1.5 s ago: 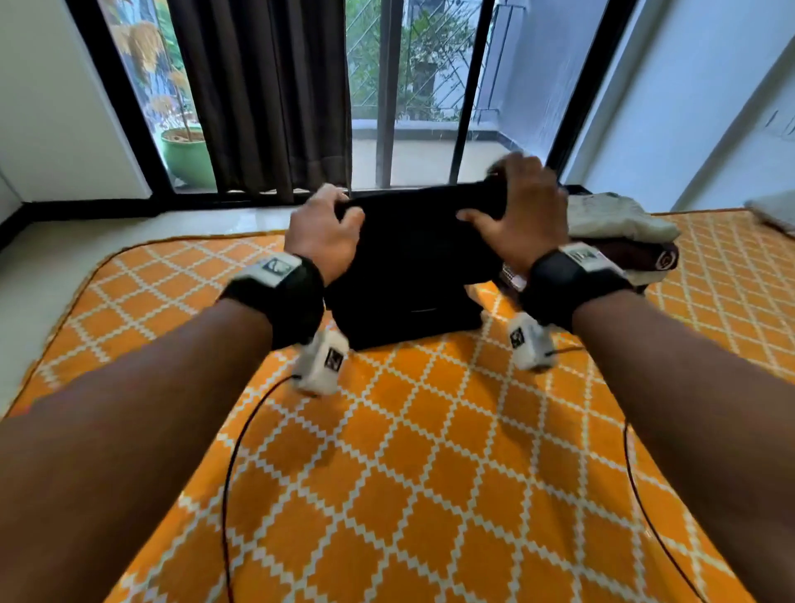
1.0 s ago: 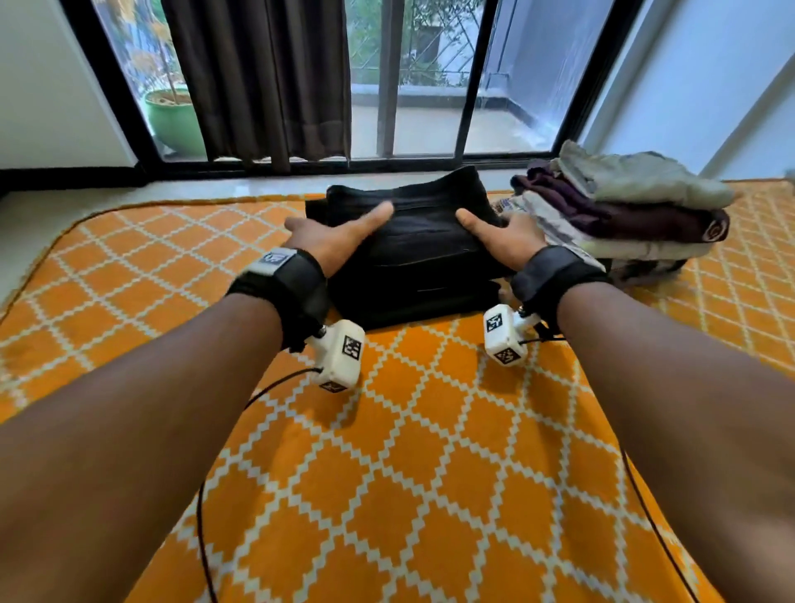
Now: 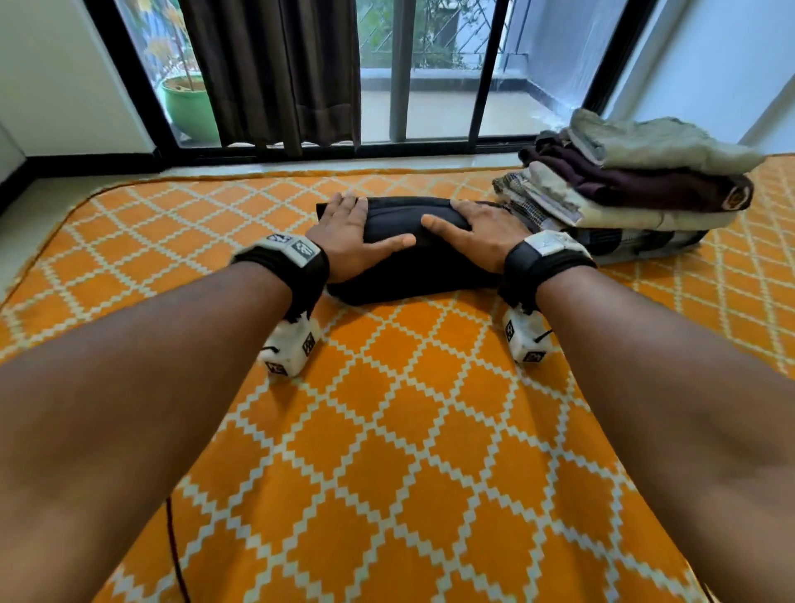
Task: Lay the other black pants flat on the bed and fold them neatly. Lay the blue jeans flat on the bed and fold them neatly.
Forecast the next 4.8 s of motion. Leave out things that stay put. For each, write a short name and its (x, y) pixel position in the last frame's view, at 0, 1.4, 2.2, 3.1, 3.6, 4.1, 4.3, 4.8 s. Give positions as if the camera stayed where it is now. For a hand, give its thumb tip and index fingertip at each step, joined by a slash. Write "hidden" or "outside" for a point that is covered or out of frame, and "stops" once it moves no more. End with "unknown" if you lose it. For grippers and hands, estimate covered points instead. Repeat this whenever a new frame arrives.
left hand: (408, 238)/(357, 199) (379, 303)/(380, 206) outside/(510, 541) unknown
right hand: (426, 215)/(451, 205) (465, 261)/(479, 202) outside unknown

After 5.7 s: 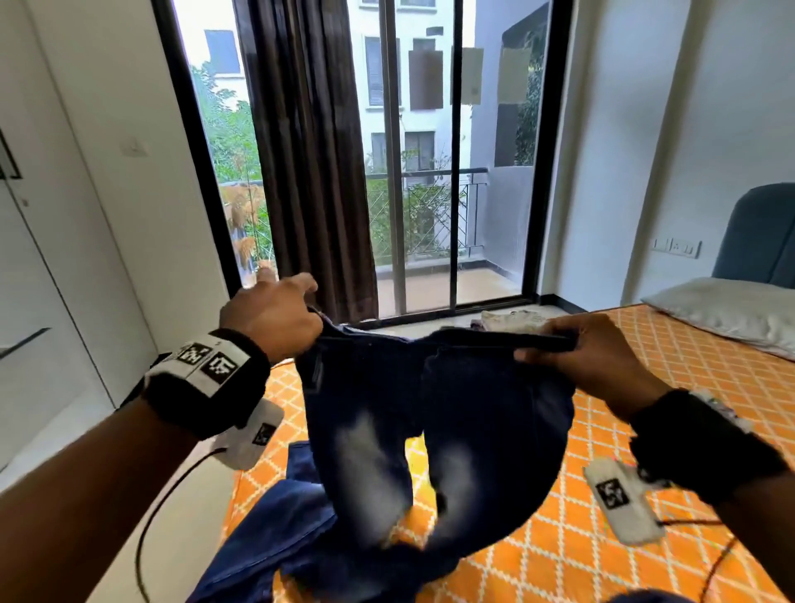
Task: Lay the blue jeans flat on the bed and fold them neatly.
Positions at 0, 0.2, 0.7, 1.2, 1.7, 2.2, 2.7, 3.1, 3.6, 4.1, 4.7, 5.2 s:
blue jeans: (422, 441) (423, 432) (422, 392) (402, 365) (378, 405) (388, 376) (399, 319) (392, 327) (401, 302) (473, 306) (506, 460) (484, 466)
left hand: (305, 318)/(318, 288) (282, 328)/(314, 329) (279, 251)/(268, 258) (378, 244)/(375, 254) (422, 279)/(396, 199) (447, 208)/(391, 163) (485, 85)/outside (410, 82)/(352, 9) outside (327, 88)/(266, 90) (343, 449)/(328, 474) (350, 520)/(327, 522)
right hand: (515, 357)/(531, 353) (532, 339)/(533, 321) (544, 279)/(529, 273) (399, 233)/(391, 240) (415, 232)/(392, 234) (454, 365)/(454, 358) (400, 368)/(430, 373) (464, 395)/(474, 400) (467, 401)/(469, 409) (597, 333)/(600, 342) (513, 405)/(513, 394) (403, 525)/(438, 468)

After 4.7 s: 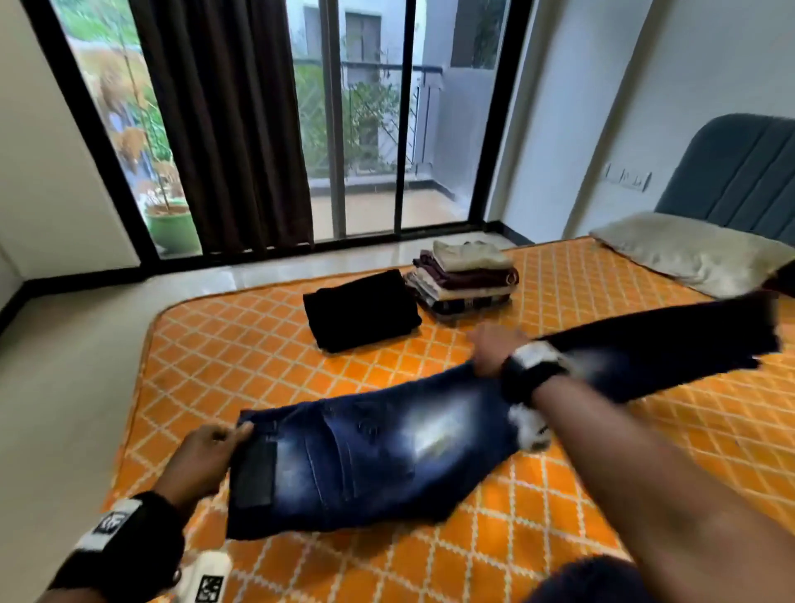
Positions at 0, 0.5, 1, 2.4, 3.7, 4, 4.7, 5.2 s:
blue jeans: (460, 423) (435, 428) (386, 452) (357, 466) (358, 463) (318, 477) (345, 471) (375, 451)
left hand: (258, 428)/(236, 464) (273, 502)/(245, 503) (177, 494)/(142, 497) (254, 555)/(233, 437) (127, 491)/(83, 496) (258, 482)/(213, 426) (360, 538)/(337, 481) (511, 484)/(499, 411)
right hand: (471, 359)/(470, 344) (339, 503)/(380, 428) (239, 530)/(300, 459) (348, 529)/(388, 441) (342, 565)/(342, 468) (316, 507)/(327, 465) (537, 434)/(557, 418) (581, 379)/(613, 376)

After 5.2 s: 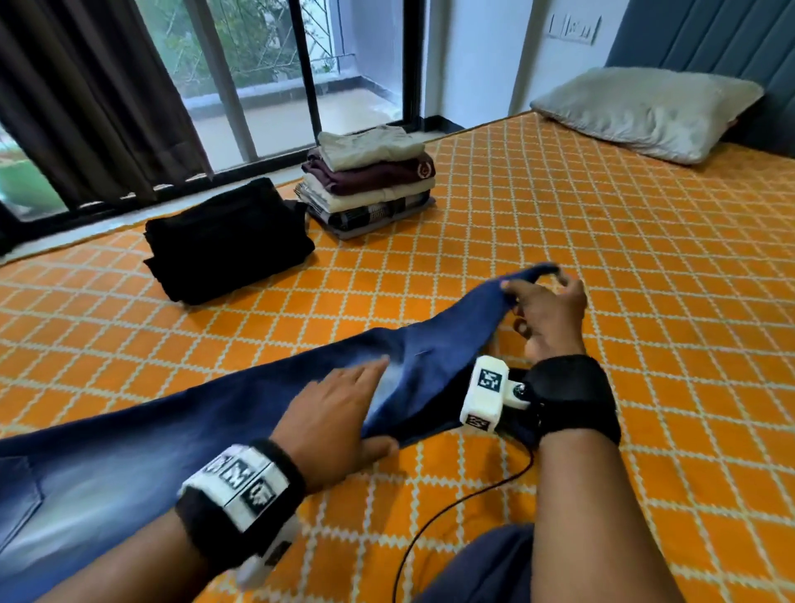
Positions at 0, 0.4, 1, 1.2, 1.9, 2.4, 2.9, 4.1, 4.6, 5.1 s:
blue jeans: (236, 429) (246, 429) (307, 438) (314, 426) (454, 385) (388, 401) (312, 407) (285, 404) (232, 437) (210, 457)
left hand: (405, 444)/(390, 348) (390, 283)/(395, 264) (309, 191)/(320, 179) (304, 190)/(318, 184) (548, 335)/(553, 299) (423, 360)/(415, 319) (478, 403)/(488, 347) (470, 268)/(467, 300) (388, 361)/(362, 304) (455, 443)/(449, 364)
right hand: (500, 285)/(543, 274) (461, 347)/(483, 331) (511, 353)/(526, 345) (539, 345)/(567, 345) (676, 259)/(584, 282) (592, 337)/(591, 333) (548, 354)/(579, 361) (500, 319)/(506, 309) (451, 374)/(484, 377) (478, 345)/(485, 339)

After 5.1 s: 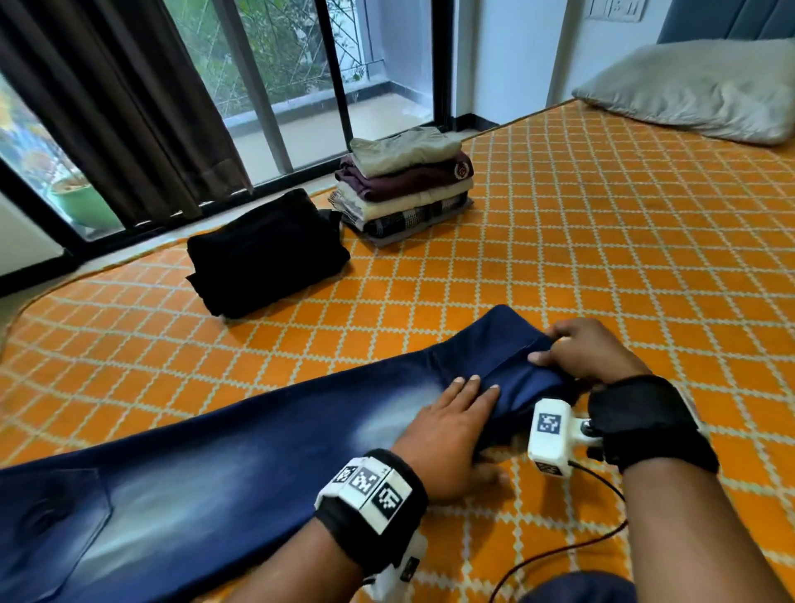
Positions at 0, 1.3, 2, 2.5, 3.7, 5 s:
blue jeans: (248, 479) (222, 490) (296, 462) (262, 479) (261, 461) (272, 458)
left hand: (508, 472)/(497, 381) (406, 446)/(379, 388) (325, 426)/(293, 381) (332, 456)/(339, 425) (214, 488)/(177, 436) (222, 522)/(226, 506)
right hand: (528, 359)/(536, 352) (428, 406)/(441, 394) (401, 367)/(431, 345) (385, 419)/(397, 405) (261, 508)/(285, 384) (301, 464)/(319, 436)

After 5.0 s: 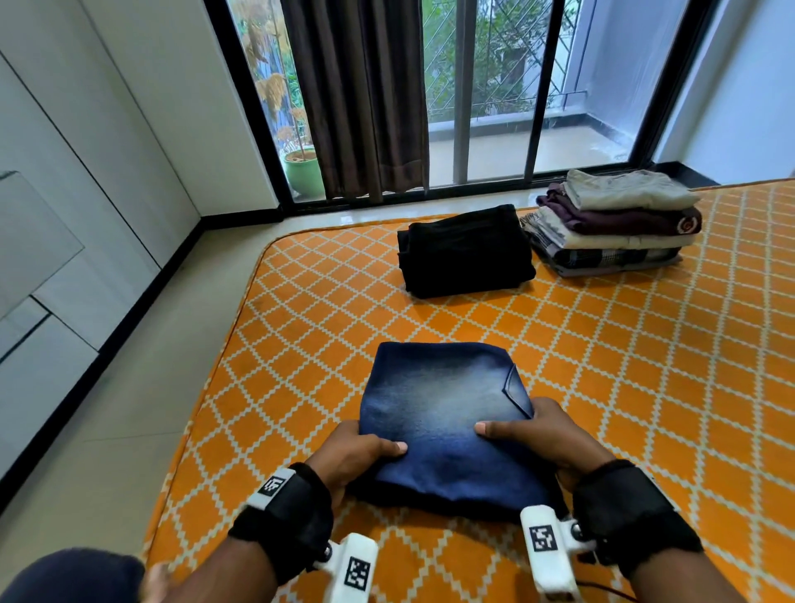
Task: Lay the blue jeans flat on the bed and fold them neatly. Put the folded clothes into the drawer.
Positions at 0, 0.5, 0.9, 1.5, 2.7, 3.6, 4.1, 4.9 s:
blue jeans: (447, 423) (457, 372) (459, 228) (451, 232) stops
left hand: (402, 453)/(404, 442) (399, 399)/(388, 367) (432, 252)/(398, 210) (412, 255)/(396, 225) outside outside unknown
right hand: (475, 438)/(487, 423) (512, 393)/(519, 358) (485, 216)/(499, 194) (451, 229)/(472, 216) (98, 201)/(115, 128) (175, 349)/(195, 327) unknown

